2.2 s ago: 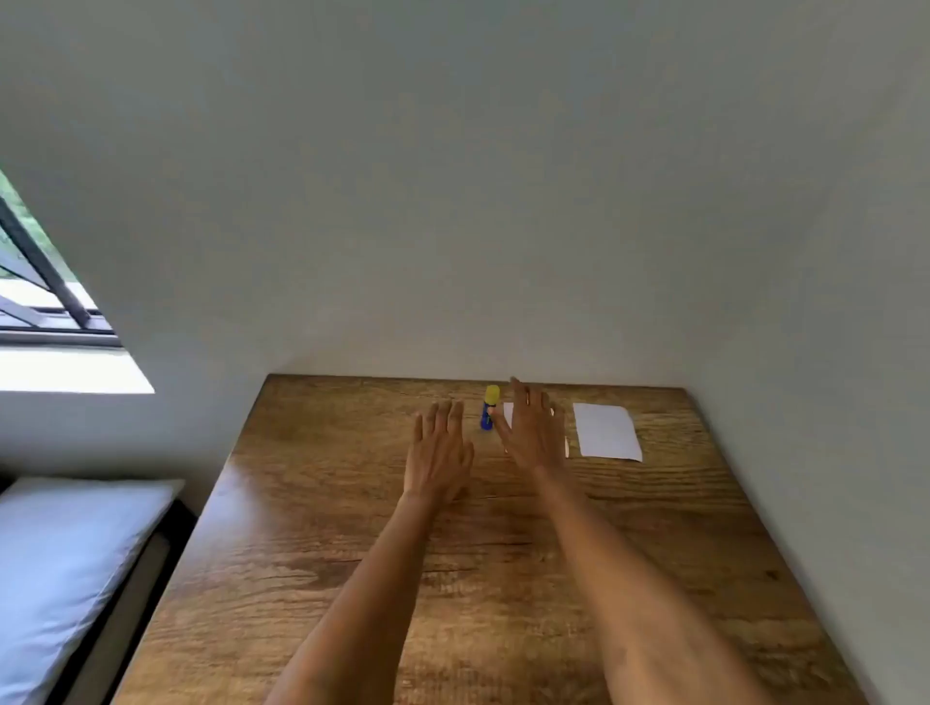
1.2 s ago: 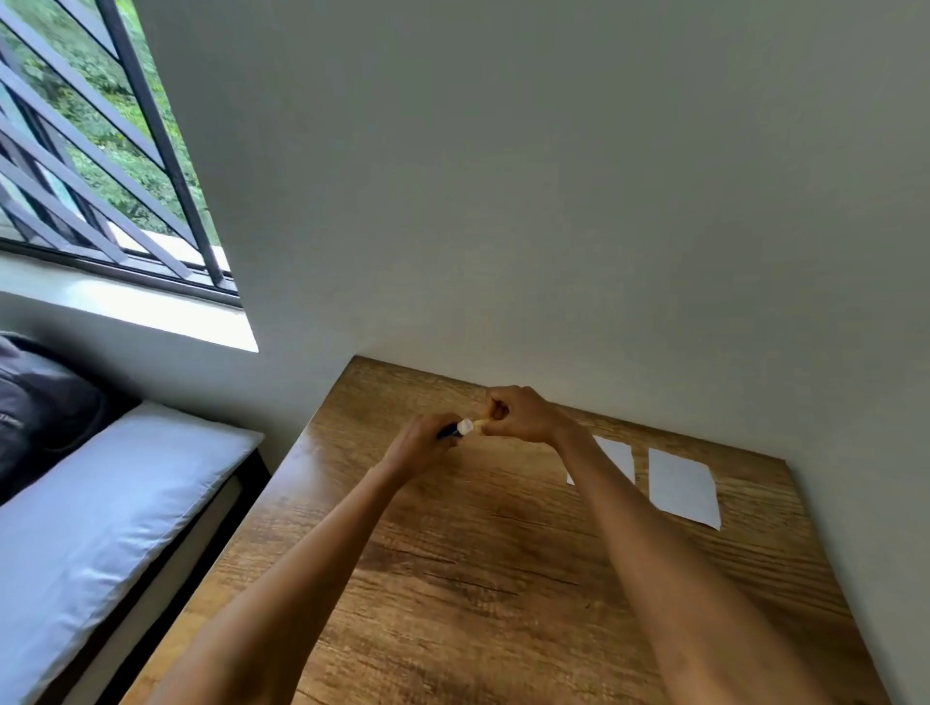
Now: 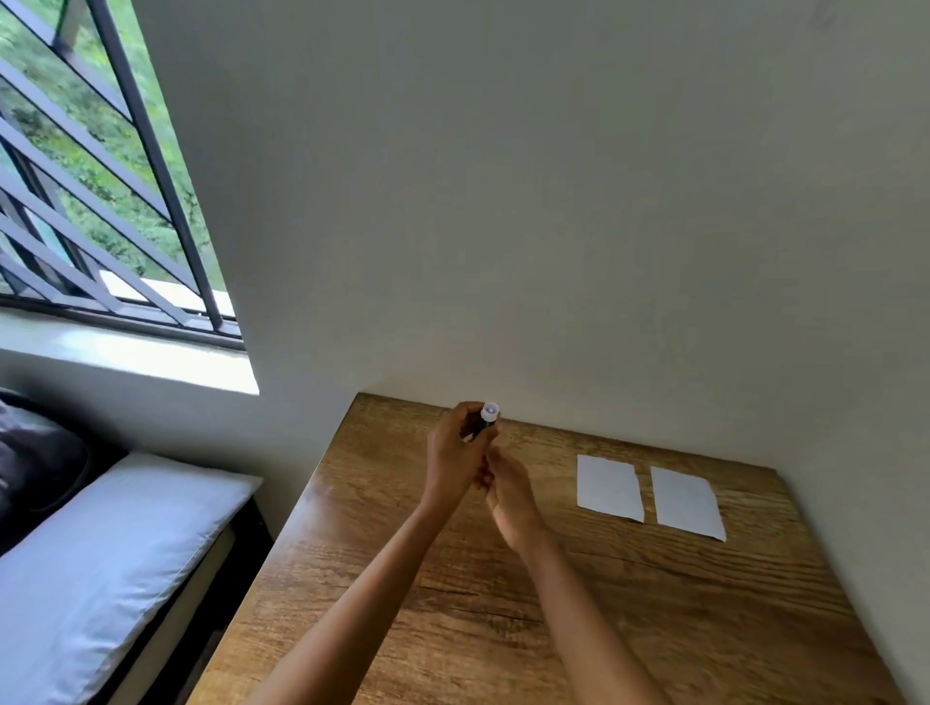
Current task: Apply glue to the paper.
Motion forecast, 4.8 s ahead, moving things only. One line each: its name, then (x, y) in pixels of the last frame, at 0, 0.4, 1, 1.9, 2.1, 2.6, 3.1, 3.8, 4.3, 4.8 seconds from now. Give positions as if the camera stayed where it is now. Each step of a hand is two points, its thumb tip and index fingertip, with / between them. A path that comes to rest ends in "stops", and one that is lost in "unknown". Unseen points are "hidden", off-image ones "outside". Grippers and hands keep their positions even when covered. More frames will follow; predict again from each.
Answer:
blue glue stick: (481, 423) (478, 409) (482, 440) (500, 505) (490, 513) (516, 557) (509, 523) (528, 522) (552, 508) (557, 465)
left hand: (492, 426)/(487, 411) (489, 394)/(481, 389) (487, 430)/(490, 414) (498, 511)/(505, 491) (489, 513)/(495, 500) (513, 561)/(514, 550) (513, 524)/(517, 510) (530, 521)/(540, 509) (554, 508)/(568, 497) (565, 458)/(572, 449)
right hand: (483, 441)/(464, 452) (490, 432)/(463, 422) (495, 447)/(454, 440) (505, 501)/(470, 506) (501, 515)/(469, 516) (513, 528)/(487, 547) (518, 528)/(490, 520) (537, 523)/(515, 558) (557, 512)/(534, 534) (568, 474)/(539, 479)

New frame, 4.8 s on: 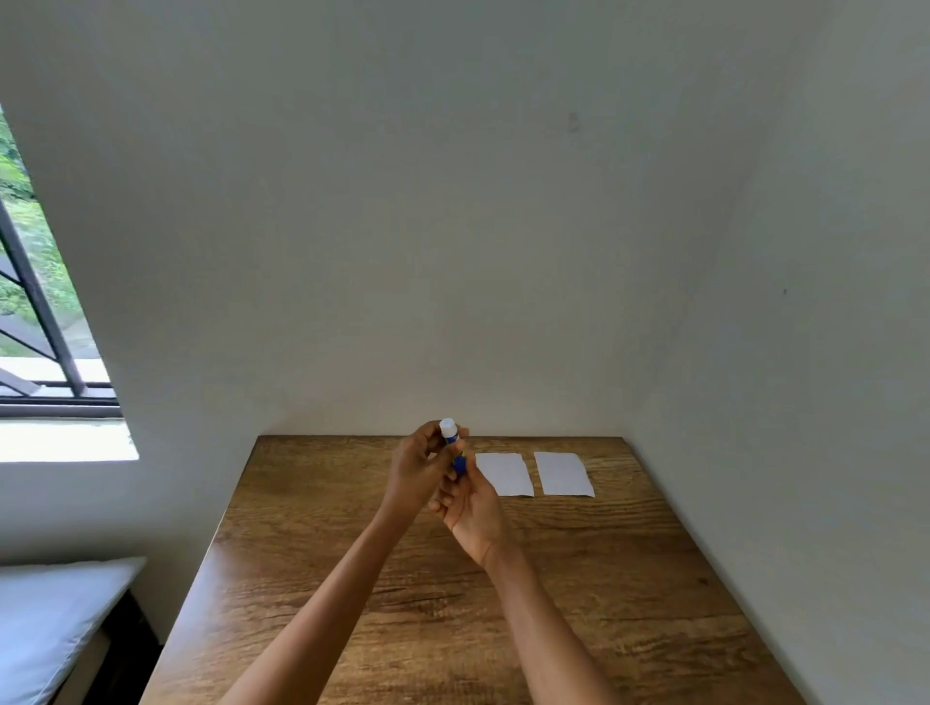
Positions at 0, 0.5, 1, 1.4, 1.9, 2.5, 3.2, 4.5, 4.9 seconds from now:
blue glue stick: (453, 448) (459, 433) (466, 428) (470, 422) (470, 423) (536, 437) (531, 445) (379, 543) (364, 536)
white paper square: (504, 474) (504, 474) (504, 474) (504, 474) (504, 474) (504, 474) (498, 472) (348, 589) (349, 591)
left hand: (459, 440)/(462, 431) (463, 426)/(465, 418) (470, 421)/(472, 413) (475, 416)/(478, 409) (474, 421)/(477, 413) (475, 449)/(467, 443) (488, 464)/(464, 459) (327, 586)/(312, 582) (311, 612)/(313, 565)
right hand: (464, 455)/(442, 464) (470, 441)/(456, 461) (476, 443)/(460, 448) (479, 435)/(467, 443) (482, 441)/(478, 459) (543, 443)/(527, 443) (540, 451)/(523, 449) (397, 541)/(396, 534) (371, 525)/(377, 521)

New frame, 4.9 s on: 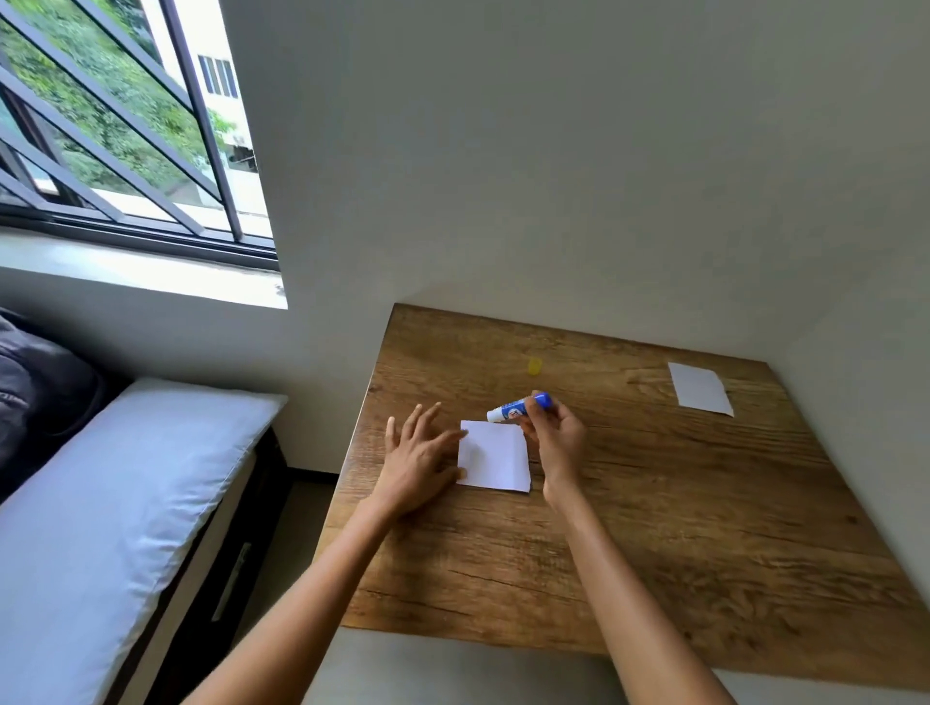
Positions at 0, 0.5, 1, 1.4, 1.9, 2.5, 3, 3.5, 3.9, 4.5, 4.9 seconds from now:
blue glue stick: (519, 408) (479, 406) (481, 405) (523, 407) (539, 405) (537, 418) (552, 454) (547, 448) (512, 419) (475, 414) (480, 435)
left hand: (462, 465)/(462, 426) (479, 476)/(463, 439) (481, 476)/(463, 441) (480, 475)/(465, 437) (501, 462)/(501, 423) (504, 474)/(499, 432) (506, 475)/(499, 432) (509, 474)/(498, 434) (473, 441)/(460, 414) (463, 463)/(457, 420) (451, 447)/(456, 420)
right hand: (529, 400)/(530, 397) (474, 401)/(481, 394) (473, 400)/(479, 398) (517, 399)/(524, 393) (535, 398)/(539, 393) (529, 415)/(536, 405) (545, 449)/(554, 437) (540, 442)/(550, 433) (507, 418)/(516, 404) (468, 412)/(476, 401) (471, 431)/(479, 419)

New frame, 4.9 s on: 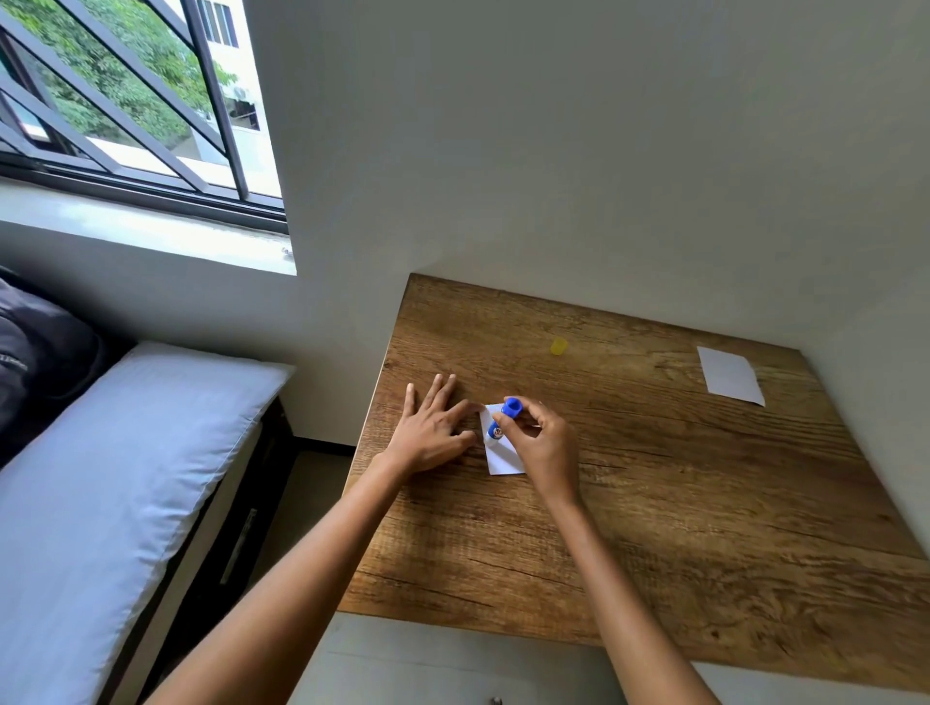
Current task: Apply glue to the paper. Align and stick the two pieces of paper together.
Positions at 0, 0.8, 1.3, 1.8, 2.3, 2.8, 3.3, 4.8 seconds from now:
blue glue stick: (504, 419) (523, 445) (566, 447) (573, 443) (603, 396) (546, 330) (514, 313) (513, 316)
left hand: (472, 429)/(476, 400) (490, 452)/(474, 401) (490, 452)/(471, 399) (490, 453)/(470, 396) (490, 429)/(477, 392) (524, 333)/(533, 336) (505, 324)/(512, 309) (721, 360)/(692, 349)
right hand: (496, 415)/(504, 401) (517, 443)/(525, 431) (561, 443)/(570, 426) (566, 439)/(576, 423) (612, 405)/(613, 409) (536, 341)/(542, 329) (514, 321)/(513, 315) (740, 390)/(765, 371)

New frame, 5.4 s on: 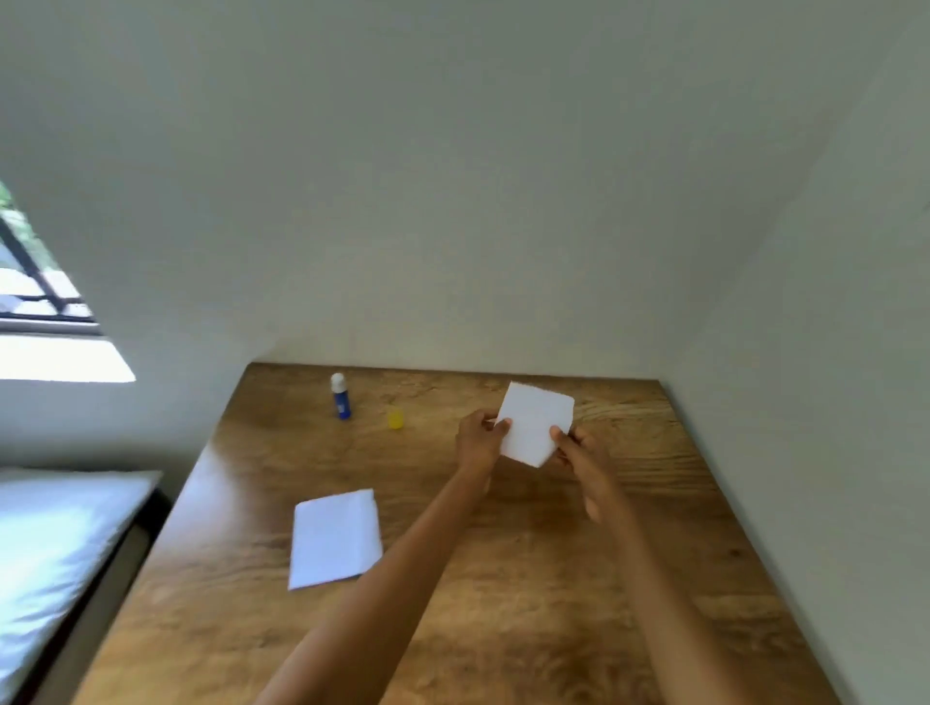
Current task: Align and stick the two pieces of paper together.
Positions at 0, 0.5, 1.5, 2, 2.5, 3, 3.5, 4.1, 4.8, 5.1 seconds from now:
white paper square: (533, 423) (375, 512) (341, 517) (326, 524) (331, 531) (334, 530) stops
left hand: (505, 419)/(496, 414) (339, 493)/(345, 493) (275, 542)/(279, 518) (292, 517)/(293, 528) (294, 520)/(292, 533) (295, 525)/(291, 527) (283, 539)/(285, 508) (285, 539)/(287, 509) (289, 540)/(290, 510) (298, 561)/(295, 510)
right hand: (550, 428)/(550, 427) (417, 493)/(436, 472) (373, 516)/(358, 514) (358, 511)/(361, 504) (367, 525)/(372, 523) (367, 525)/(375, 525) (369, 531)/(377, 528) (367, 531)/(371, 531) (369, 528)/(377, 524) (367, 531)/(377, 526)

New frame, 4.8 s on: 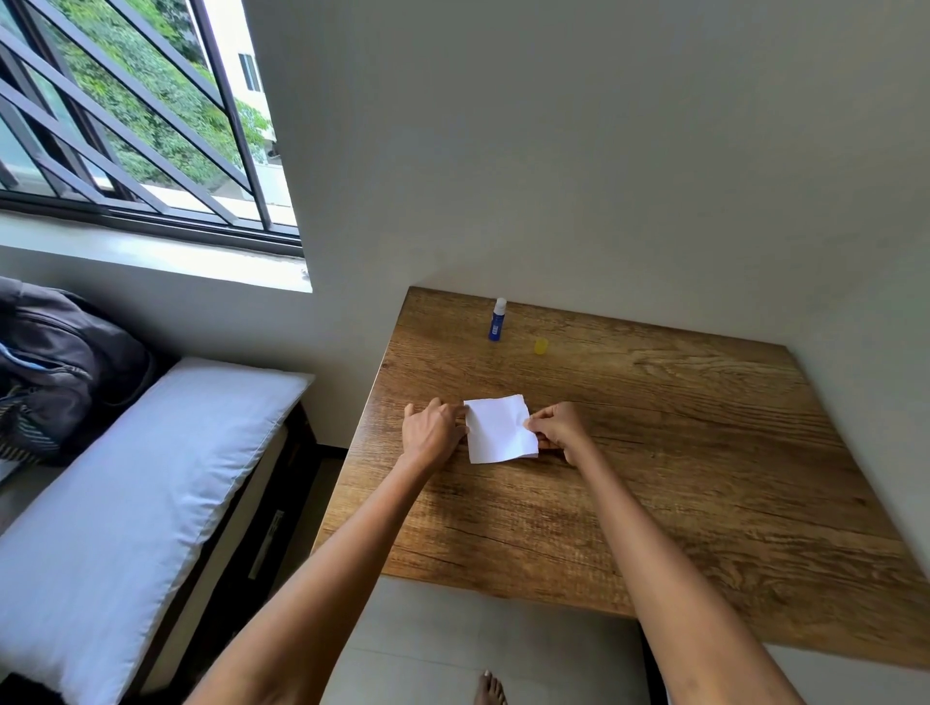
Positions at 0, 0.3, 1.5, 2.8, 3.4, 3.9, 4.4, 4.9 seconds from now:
left hand: (465, 424)/(461, 403) (473, 441)/(465, 403) (460, 417)/(456, 404) (459, 419)/(462, 407) (467, 429)/(459, 402) (468, 446)/(466, 406) (467, 446)/(467, 405) (463, 413)/(440, 383)

